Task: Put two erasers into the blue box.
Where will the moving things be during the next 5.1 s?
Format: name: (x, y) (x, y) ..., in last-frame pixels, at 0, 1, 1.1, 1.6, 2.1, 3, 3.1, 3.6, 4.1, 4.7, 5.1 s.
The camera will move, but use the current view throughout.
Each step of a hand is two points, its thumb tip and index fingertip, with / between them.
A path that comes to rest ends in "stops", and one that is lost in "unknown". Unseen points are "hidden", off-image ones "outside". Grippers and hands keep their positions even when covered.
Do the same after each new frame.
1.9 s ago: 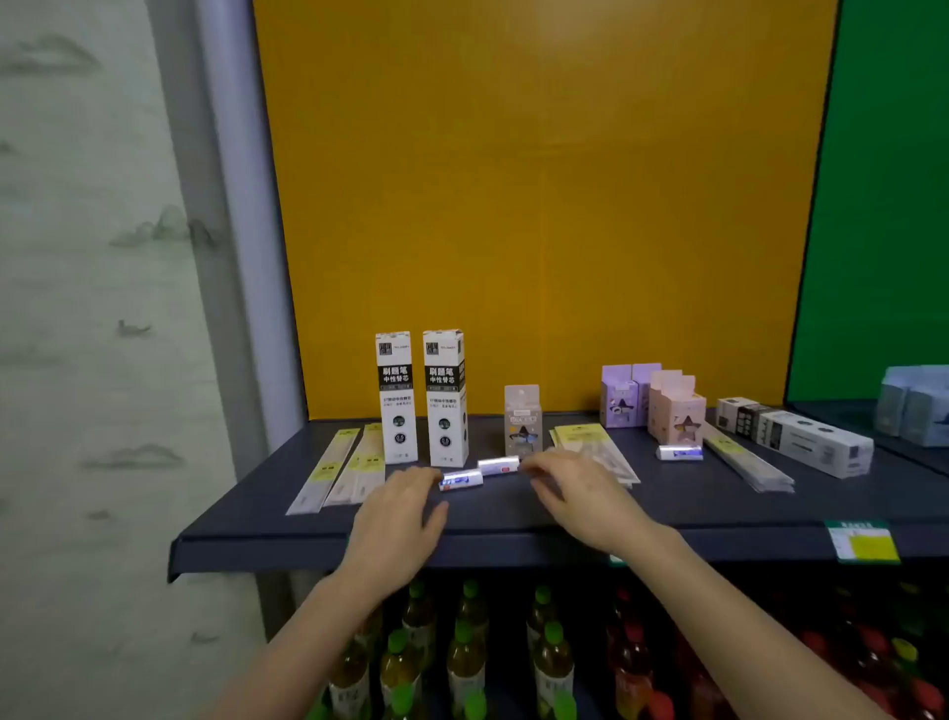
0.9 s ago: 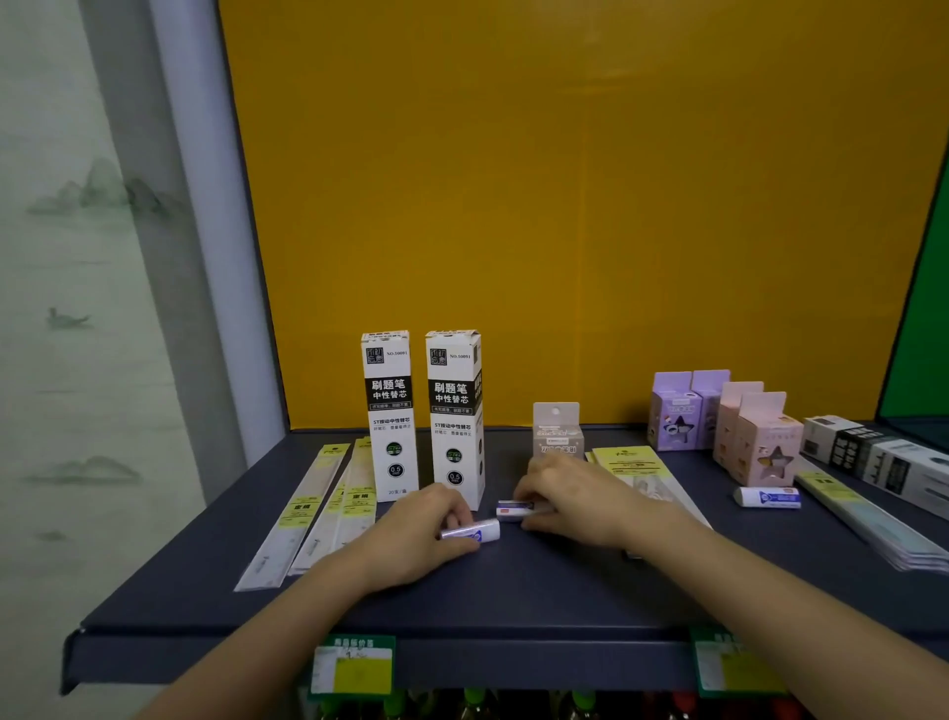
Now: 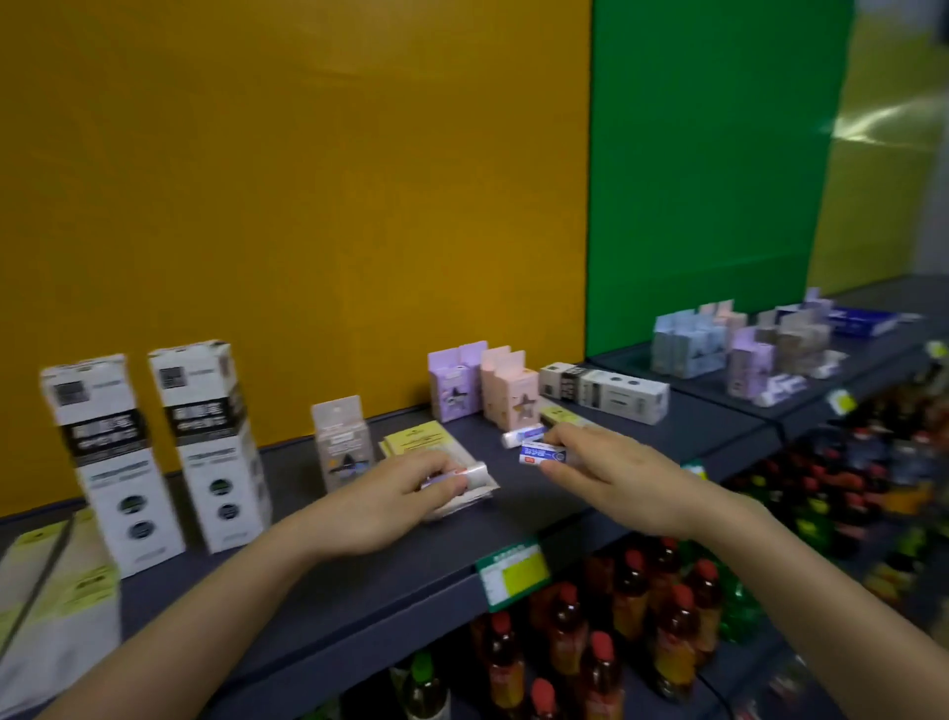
white eraser with blue sleeve: (461, 477) (940, 426) outside outside (945, 318) (870, 291) (867, 289) (859, 284) (863, 285) (850, 296) (850, 301)
white eraser with blue sleeve: (543, 453) outside outside outside outside (881, 293) (880, 288) (866, 292) (858, 293) (850, 308) (849, 309)
left hand: (470, 470)/(461, 495) outside/(938, 450) outside outside outside/(946, 322) (881, 295)/(873, 297) (876, 293)/(871, 292) (871, 288)/(858, 288) (877, 287)/(857, 289) (857, 300)/(853, 298) (859, 304)/(851, 301)
right hand: (536, 460)/(544, 461) outside outside outside outside (880, 290)/(866, 296) (877, 291)/(860, 294) (867, 287)/(852, 298) (857, 295)/(838, 295) (846, 311)/(830, 307) (847, 316)/(832, 308)

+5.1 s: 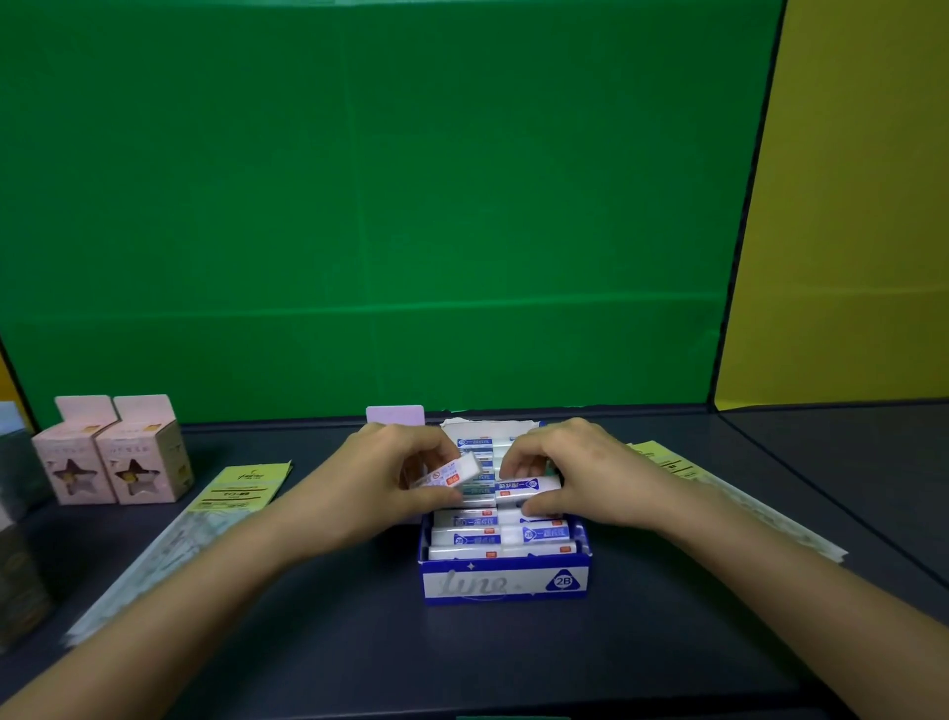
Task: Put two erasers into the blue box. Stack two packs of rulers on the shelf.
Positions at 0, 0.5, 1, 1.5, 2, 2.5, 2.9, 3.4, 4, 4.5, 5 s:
white eraser with blue sleeve: (449, 475) (445, 485) (466, 478) (460, 479) (461, 492) (469, 515) (469, 514) (471, 512) (460, 513) hidden hidden
clear ruler pack with yellow header: (185, 540) (185, 540) (185, 540) (185, 540) (185, 540) (185, 540) (185, 540) (185, 540) (185, 540) (185, 540) (208, 530)
left hand: (468, 492)/(467, 473) (468, 504)/(461, 476) (479, 477)/(488, 461) (463, 501)/(467, 466) (470, 488)/(468, 465) (473, 512)/(467, 490) (474, 508)/(471, 489) (470, 510)/(464, 510) (299, 458)/(297, 460) (178, 569)/(166, 549) (223, 557)/(164, 506)
right hand: (515, 503)/(494, 470) (523, 494)/(509, 488) (484, 497)/(470, 460) (481, 482)/(482, 472) (498, 446)/(487, 449) (524, 424)/(511, 440) (526, 420)/(515, 438) (525, 428)/(516, 441) (442, 427)/(428, 434) (303, 478)/(291, 479) (298, 481)/(294, 488)

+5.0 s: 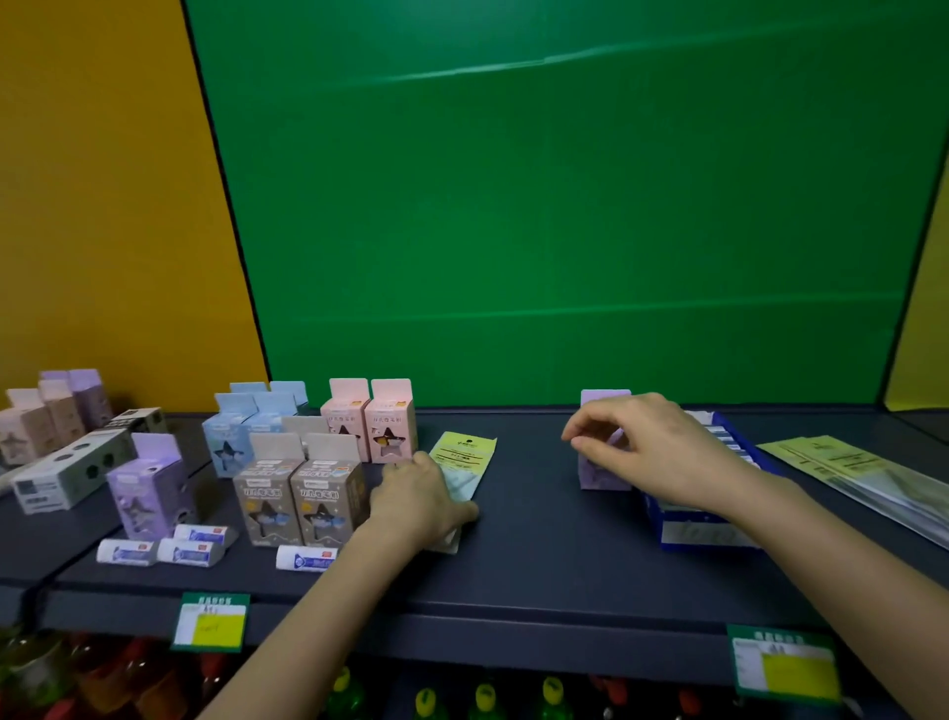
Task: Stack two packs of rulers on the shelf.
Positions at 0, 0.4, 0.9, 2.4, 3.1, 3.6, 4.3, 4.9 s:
clear ruler pack with yellow header: (457, 482) (458, 482) (464, 437) outside outside outside outside outside
clear ruler pack with yellow header: hidden hidden (512, 469) outside outside outside outside hidden
left hand: (476, 503)/(419, 463) (485, 515)/(436, 469) (504, 472)/(457, 428) outside outside outside outside outside
right hand: (571, 439)/(561, 445) (591, 442)/(582, 450) (564, 443)/(552, 429) outside outside outside outside outside

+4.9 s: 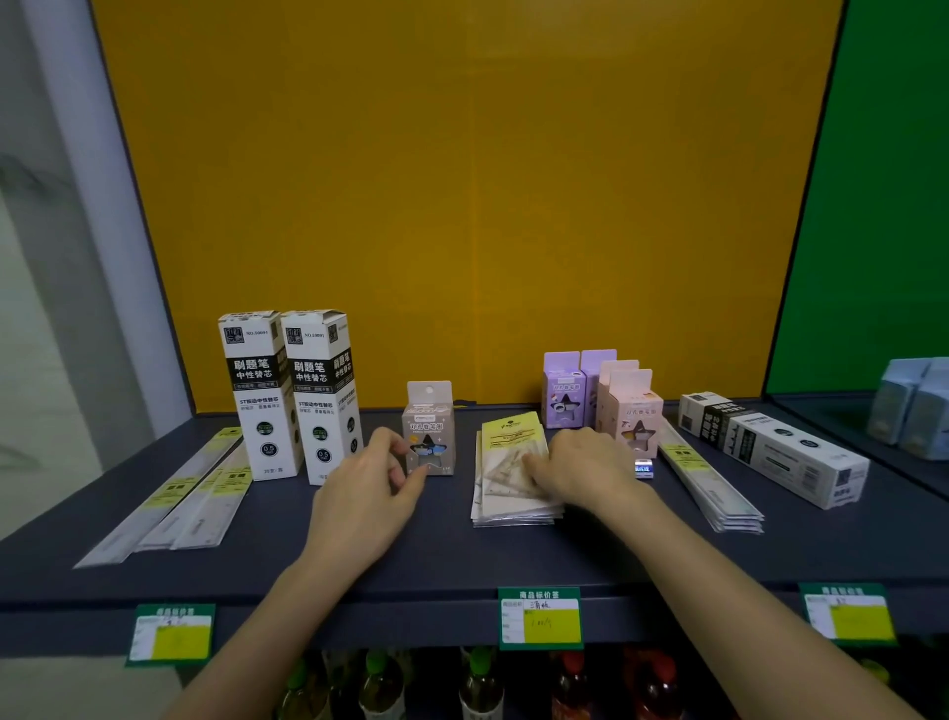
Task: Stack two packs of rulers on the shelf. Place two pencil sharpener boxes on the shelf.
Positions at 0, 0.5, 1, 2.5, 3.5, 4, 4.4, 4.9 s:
gray-brown pencil sharpener box: (429, 432) (429, 432) (429, 431) (557, 367) outside outside outside outside
pink pencil sharpener box: (635, 417) (635, 417) (631, 420) (765, 393) outside outside outside outside
left hand: (425, 456)/(411, 447) (424, 463)/(410, 452) (451, 453)/(393, 399) (571, 416)/(567, 364) outside outside outside outside
right hand: (524, 440)/(557, 447) (515, 445)/(555, 463) (623, 381)/(626, 358) (773, 391)/(819, 359) outside outside outside outside

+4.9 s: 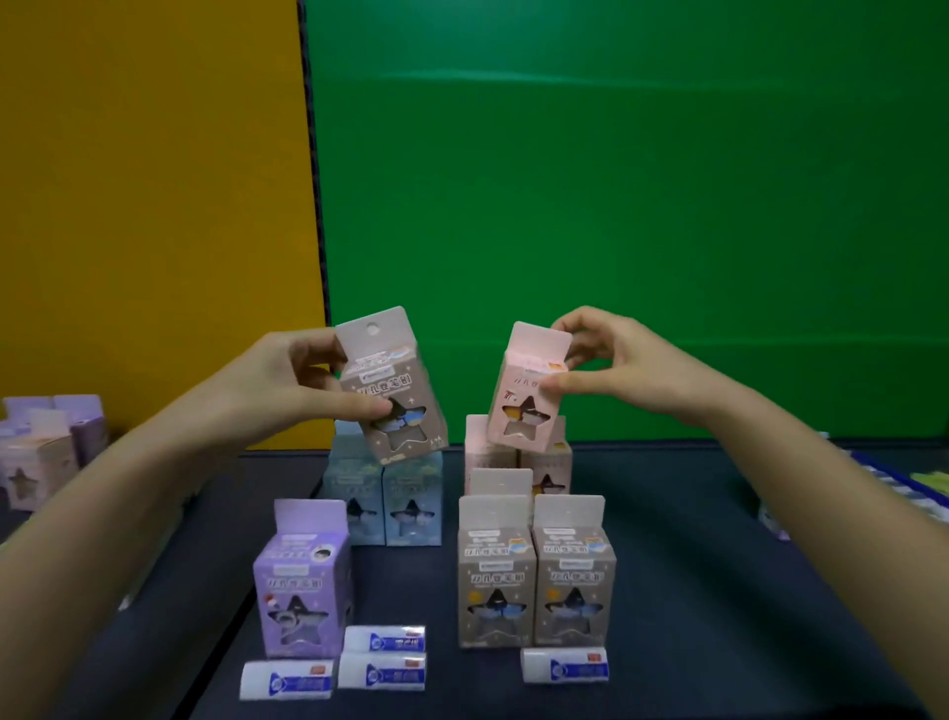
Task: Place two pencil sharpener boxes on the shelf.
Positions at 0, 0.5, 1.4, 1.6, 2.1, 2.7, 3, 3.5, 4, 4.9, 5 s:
gray-brown pencil sharpener box: (391, 387) (363, 408) (365, 416) (366, 417) (382, 408) (580, 407) (579, 462) (571, 487) (569, 486) (567, 495) (567, 495)
pink pencil sharpener box: (528, 389) (493, 437) (489, 461) stops
left hand: (391, 422)/(404, 364) (359, 435)/(371, 382) (353, 443)/(359, 397) (356, 444)/(357, 399) (385, 428)/(365, 385) (570, 416)/(552, 384) (571, 474)/(553, 432) (548, 509)/(541, 471) (567, 488)/(560, 480) (388, 393)/(377, 393) (324, 420)/(324, 418)
right hand: (541, 385)/(543, 348) (511, 438)/(503, 403) (515, 472)/(497, 442) (513, 470)/(498, 439) (509, 451)/(506, 417) (647, 395)/(643, 383) (669, 418)/(663, 408) (662, 420)/(656, 412) (649, 456)/(647, 448) (509, 423)/(493, 414) (466, 439)/(448, 431)

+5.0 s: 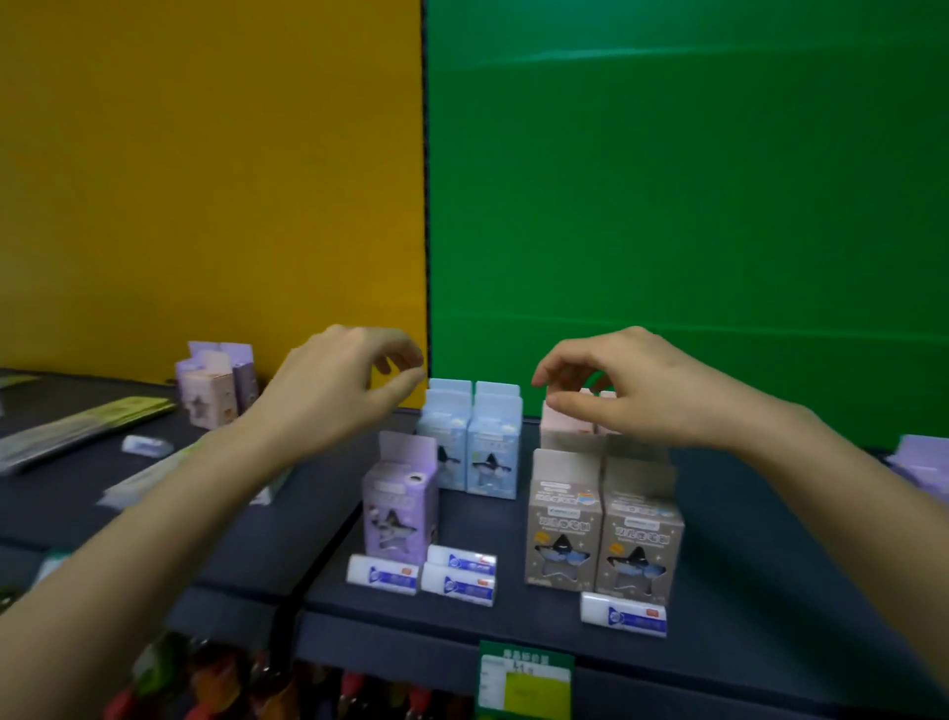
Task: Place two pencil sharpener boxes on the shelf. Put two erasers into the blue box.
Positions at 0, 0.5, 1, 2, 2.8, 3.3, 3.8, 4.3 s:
white eraser with blue sleeve: (383, 574) (383, 574) (384, 578) (736, 642) outside outside outside outside
white eraser with blue sleeve: (458, 585) (458, 585) (456, 588) outside outside outside outside outside
left hand: (426, 365)/(424, 366) (339, 510)/(349, 503) (365, 587)/(395, 555) (749, 697)/(746, 645) outside outside outside outside
right hand: (545, 395)/(530, 388) (438, 477)/(429, 468) (440, 588)/(450, 559) outside outside outside outside outside

